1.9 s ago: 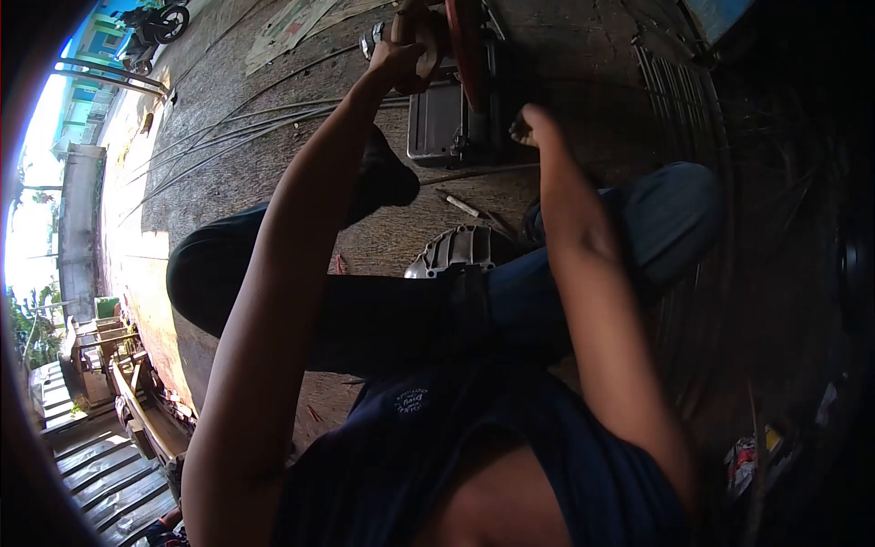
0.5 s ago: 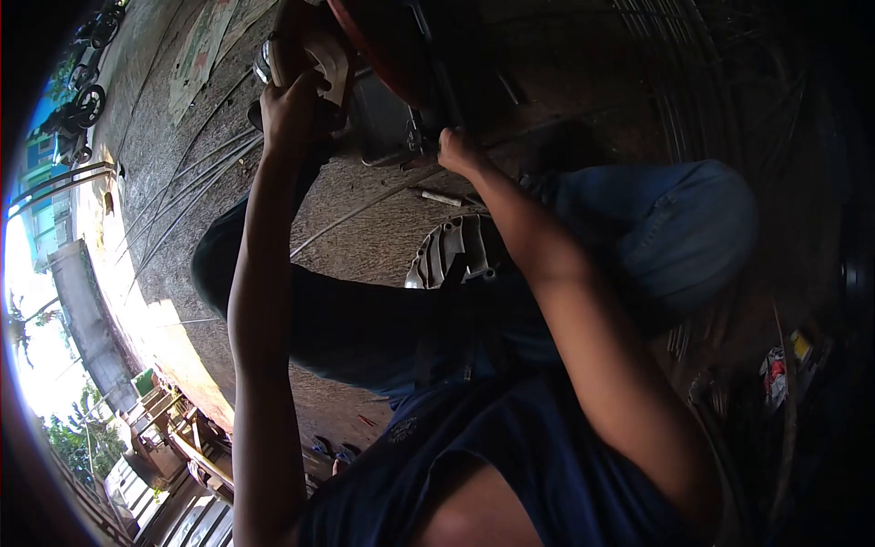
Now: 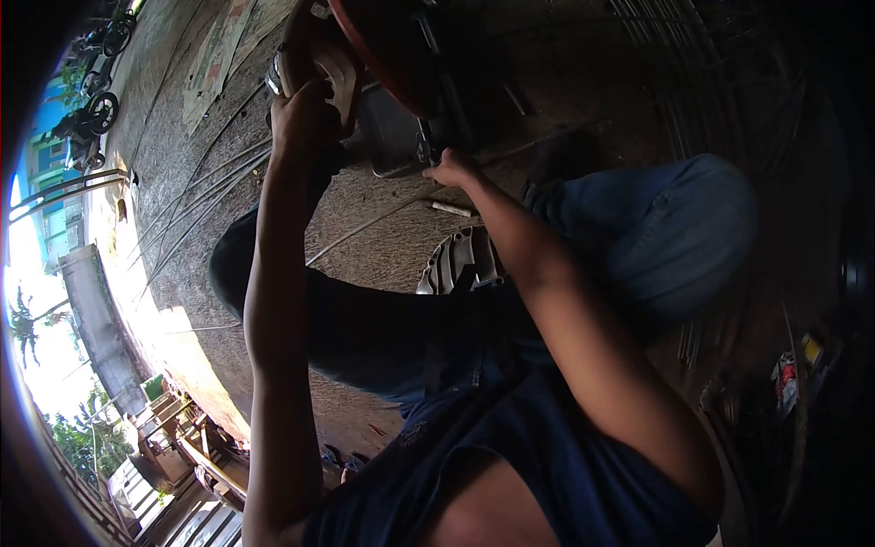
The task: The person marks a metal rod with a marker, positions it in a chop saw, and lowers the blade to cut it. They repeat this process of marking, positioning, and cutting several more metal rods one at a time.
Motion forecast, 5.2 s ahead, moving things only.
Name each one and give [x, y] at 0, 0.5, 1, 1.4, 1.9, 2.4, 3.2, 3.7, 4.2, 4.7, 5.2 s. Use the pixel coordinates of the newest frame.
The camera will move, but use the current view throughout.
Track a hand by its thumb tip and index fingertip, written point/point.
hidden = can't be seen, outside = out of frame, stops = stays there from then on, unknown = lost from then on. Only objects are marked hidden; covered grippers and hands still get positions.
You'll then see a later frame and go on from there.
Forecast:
chop saw with red blade guard: [364, 57] [361, 61] [357, 59] [357, 63] [361, 58] [357, 65] [356, 75] [355, 72] [357, 66] stops
right hand: [424, 175]/[444, 168] [438, 172]/[444, 160] [448, 165]/[452, 150] [434, 180]/[447, 172] [420, 178]/[447, 174] [455, 149]/[468, 142] [432, 168]/[452, 163] [416, 174]/[443, 160] [423, 171]/[443, 164] [428, 164]/[444, 167] [431, 148]/[436, 155]

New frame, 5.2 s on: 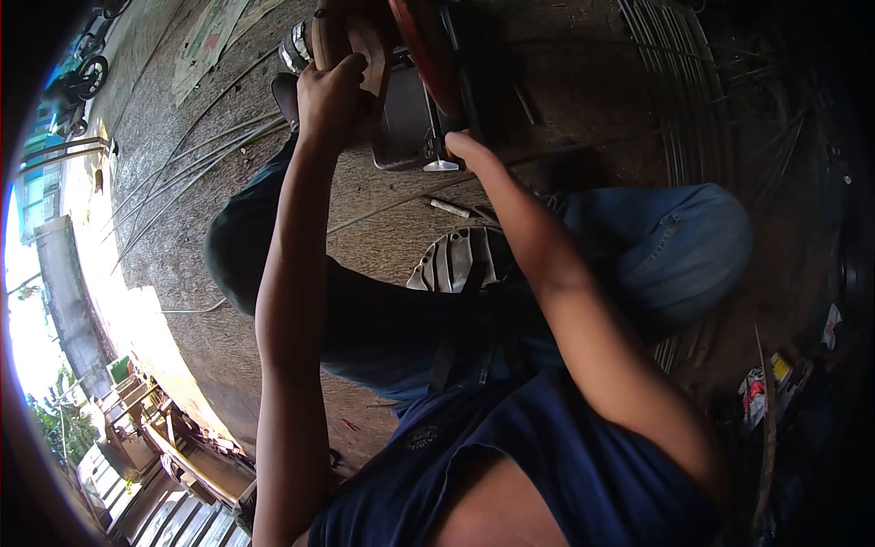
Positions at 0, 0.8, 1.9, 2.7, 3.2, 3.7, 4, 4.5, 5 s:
chop saw with red blade guard: [396, 46] [393, 52] [395, 31] [386, 17] outside outside outside [385, 7] [386, 13]
left hand: [360, 62]/[356, 75] [361, 59]/[360, 71] [360, 54]/[360, 64] [346, 41]/[347, 50] outside/[346, 15] [340, 17]/[338, 26] [344, 28]/[341, 37] [350, 38]/[346, 44] [351, 41]/[354, 46]
right hand: [441, 146]/[444, 153] [463, 126]/[478, 124] [509, 89]/[523, 88] [404, 28]/outside outside outside outside outside [389, 3]/outside

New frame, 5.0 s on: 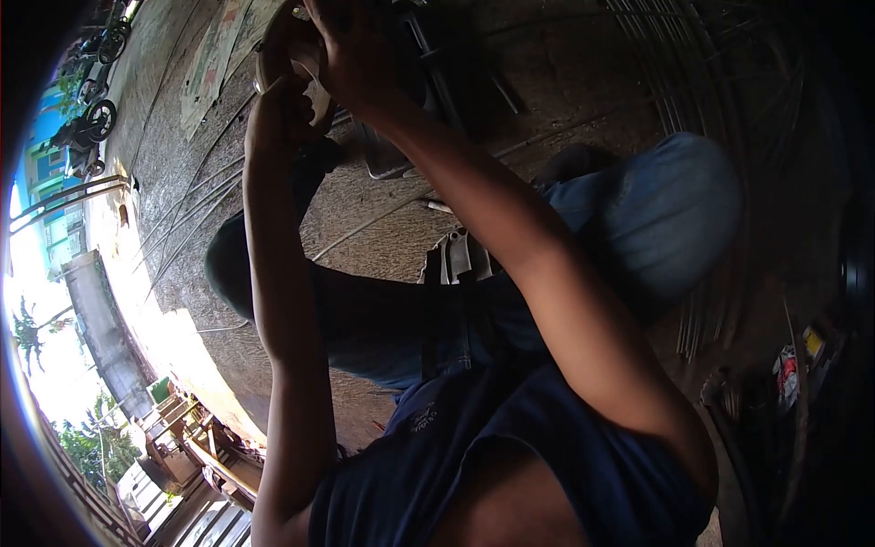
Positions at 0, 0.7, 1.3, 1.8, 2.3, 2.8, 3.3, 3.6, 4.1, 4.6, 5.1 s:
chop saw with red blade guard: [317, 48] [320, 49] [321, 54] [322, 56] [324, 57] [329, 64] [331, 72] stops
left hand: [298, 78]/[303, 81] [298, 82]/[306, 82] [302, 85]/[309, 87] [303, 84]/[309, 89] [305, 87]/[310, 90] [313, 97]/[317, 104] stops

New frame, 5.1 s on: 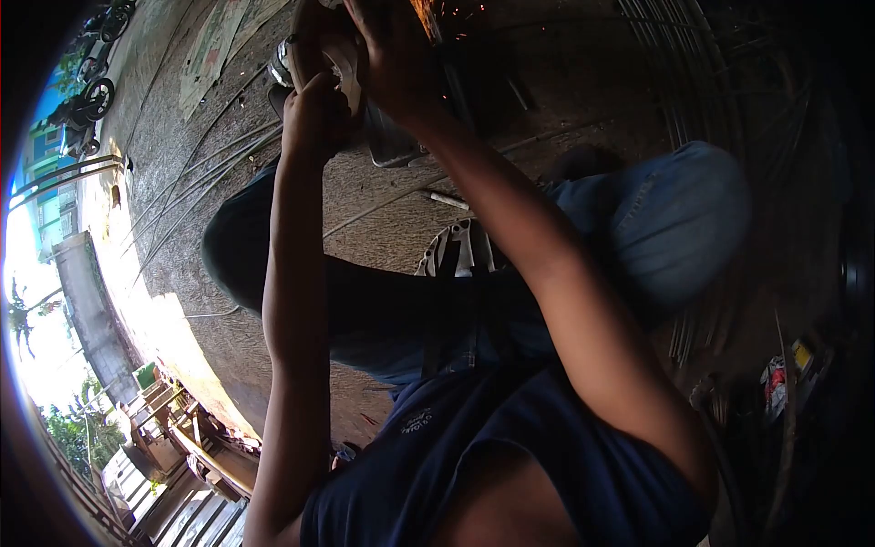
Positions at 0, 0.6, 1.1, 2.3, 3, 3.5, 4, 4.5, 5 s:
chop saw with red blade guard: [353, 51] [351, 53] [351, 56] [351, 59] [352, 63] [353, 62] [353, 63] [354, 69] [356, 71]

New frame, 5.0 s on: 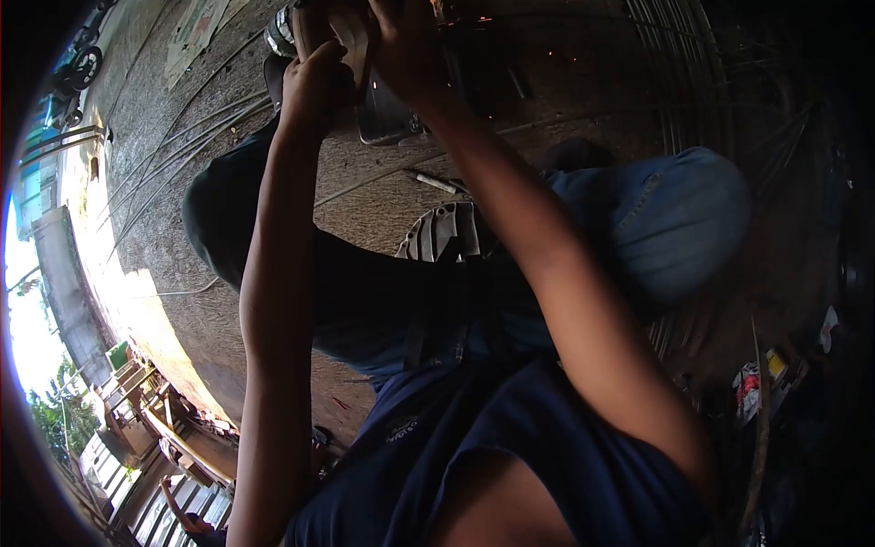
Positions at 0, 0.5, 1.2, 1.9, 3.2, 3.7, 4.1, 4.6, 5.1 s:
chop saw with red blade guard: [362, 36] [363, 34] [361, 35] [362, 37] [363, 11] outside outside outside outside
left hand: [339, 49]/[338, 59] [340, 50]/[336, 60] [341, 52]/[339, 61] [341, 51]/[338, 62] [332, 35]/[334, 42] outside/[311, 3] outside outside/[306, 1] outside/[305, 0]

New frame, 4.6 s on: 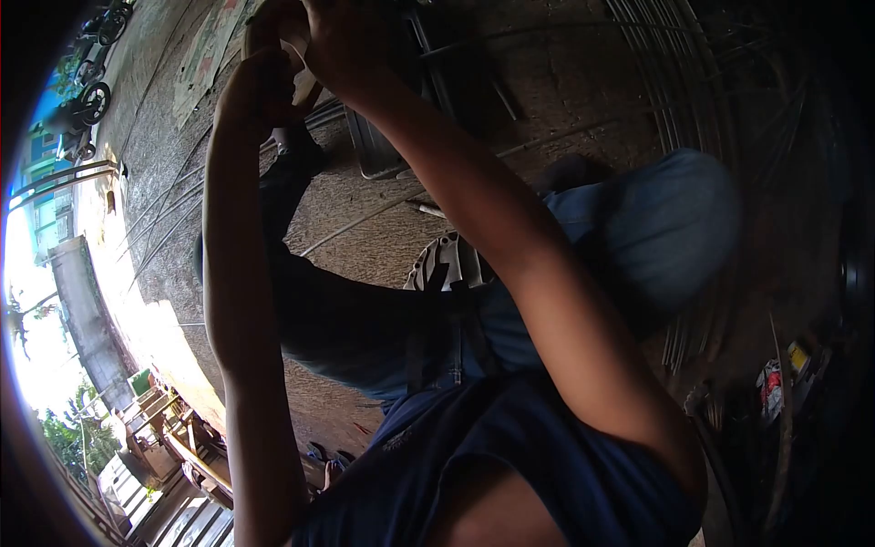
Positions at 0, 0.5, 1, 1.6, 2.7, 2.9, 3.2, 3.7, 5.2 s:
chop saw with red blade guard: [305, 33] [306, 29] [321, 43] [333, 62] [341, 74] [341, 75] [342, 76] [342, 78] hidden
left hand: [280, 52]/[283, 59] [281, 52]/[282, 58] [301, 71]/[309, 75] [314, 92]/[317, 96] [324, 103]/[328, 103] [329, 105]/[325, 110] stops
right hand: [295, 16]/outside [300, 13]/outside [315, 34]/outside [329, 52]/outside [339, 59]/[337, 13] [346, 62]/[342, 18] [342, 60]/[342, 12] [332, 63]/[341, 14] outside

